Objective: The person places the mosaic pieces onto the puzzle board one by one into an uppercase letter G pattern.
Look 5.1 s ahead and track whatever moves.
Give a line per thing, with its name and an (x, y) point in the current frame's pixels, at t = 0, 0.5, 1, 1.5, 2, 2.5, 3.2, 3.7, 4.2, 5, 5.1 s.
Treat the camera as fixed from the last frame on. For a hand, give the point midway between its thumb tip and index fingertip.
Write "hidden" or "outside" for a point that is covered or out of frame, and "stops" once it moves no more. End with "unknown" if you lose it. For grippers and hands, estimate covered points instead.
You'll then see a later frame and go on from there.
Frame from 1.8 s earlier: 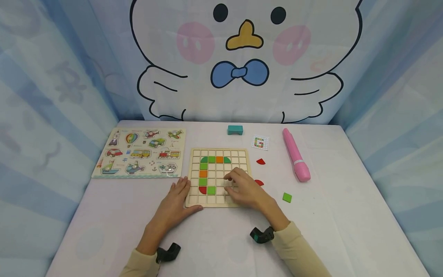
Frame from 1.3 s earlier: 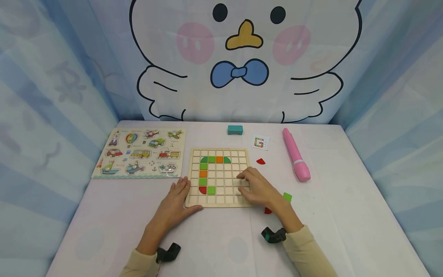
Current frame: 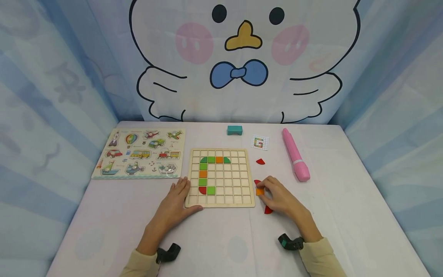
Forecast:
orange square tile: (260, 192) (259, 191) (257, 186) (246, 183) (232, 185) (223, 188) stops
right hand: (259, 192) (259, 192) (257, 188) (247, 184) (234, 184) (224, 188) (221, 190) (227, 187) (244, 183) (256, 181) (256, 181)

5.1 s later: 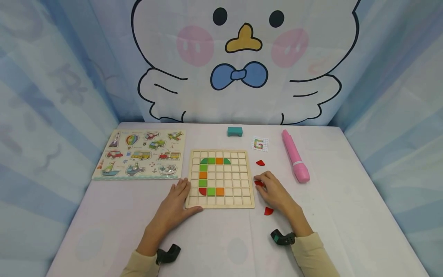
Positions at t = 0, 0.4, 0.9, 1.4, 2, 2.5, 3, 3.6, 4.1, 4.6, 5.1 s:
red quarter-circle tile: (259, 183) (260, 182) (249, 184) (236, 188) (229, 190) stops
right hand: (256, 182) (257, 183) (249, 182) (237, 185) (230, 190) (228, 191) (230, 188) (243, 184) (256, 184) (269, 187) (280, 191)

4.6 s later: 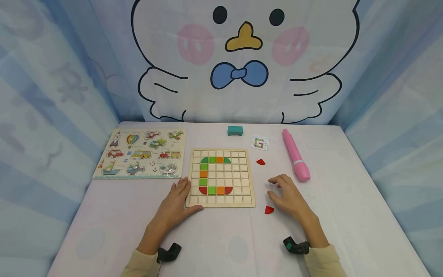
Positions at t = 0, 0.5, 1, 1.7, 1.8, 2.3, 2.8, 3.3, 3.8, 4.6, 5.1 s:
light green square tile: (288, 197) (288, 197) (289, 195) (282, 190) (279, 189) (264, 183) (248, 180) (236, 181) (229, 183) stops
right hand: (269, 186) (281, 190) (284, 194) (281, 188) (279, 188) (265, 184) (249, 181) (237, 180) (230, 181) (231, 180) (236, 174)

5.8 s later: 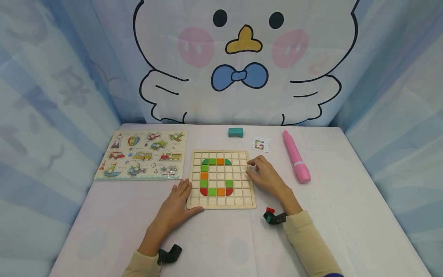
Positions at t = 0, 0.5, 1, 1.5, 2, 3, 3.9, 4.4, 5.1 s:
red quarter-circle tile: (261, 163) (261, 163) (261, 164) (263, 163) (254, 165) (233, 173) (228, 176) stops
right hand: (248, 167) (256, 164) (261, 164) (260, 164) (253, 165) (232, 174) (229, 176) (234, 172) (249, 175)

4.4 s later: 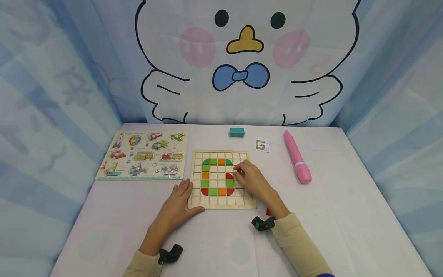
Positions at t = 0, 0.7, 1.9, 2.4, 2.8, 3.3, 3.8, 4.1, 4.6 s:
red quarter-circle tile: (269, 212) (269, 212) (270, 213) (270, 206) (270, 204) (257, 183) (237, 172) (226, 174) (221, 176)
right hand: (235, 171) (250, 175) (266, 201) (267, 206) (268, 206) (255, 185) (235, 173) (227, 172) (223, 175)

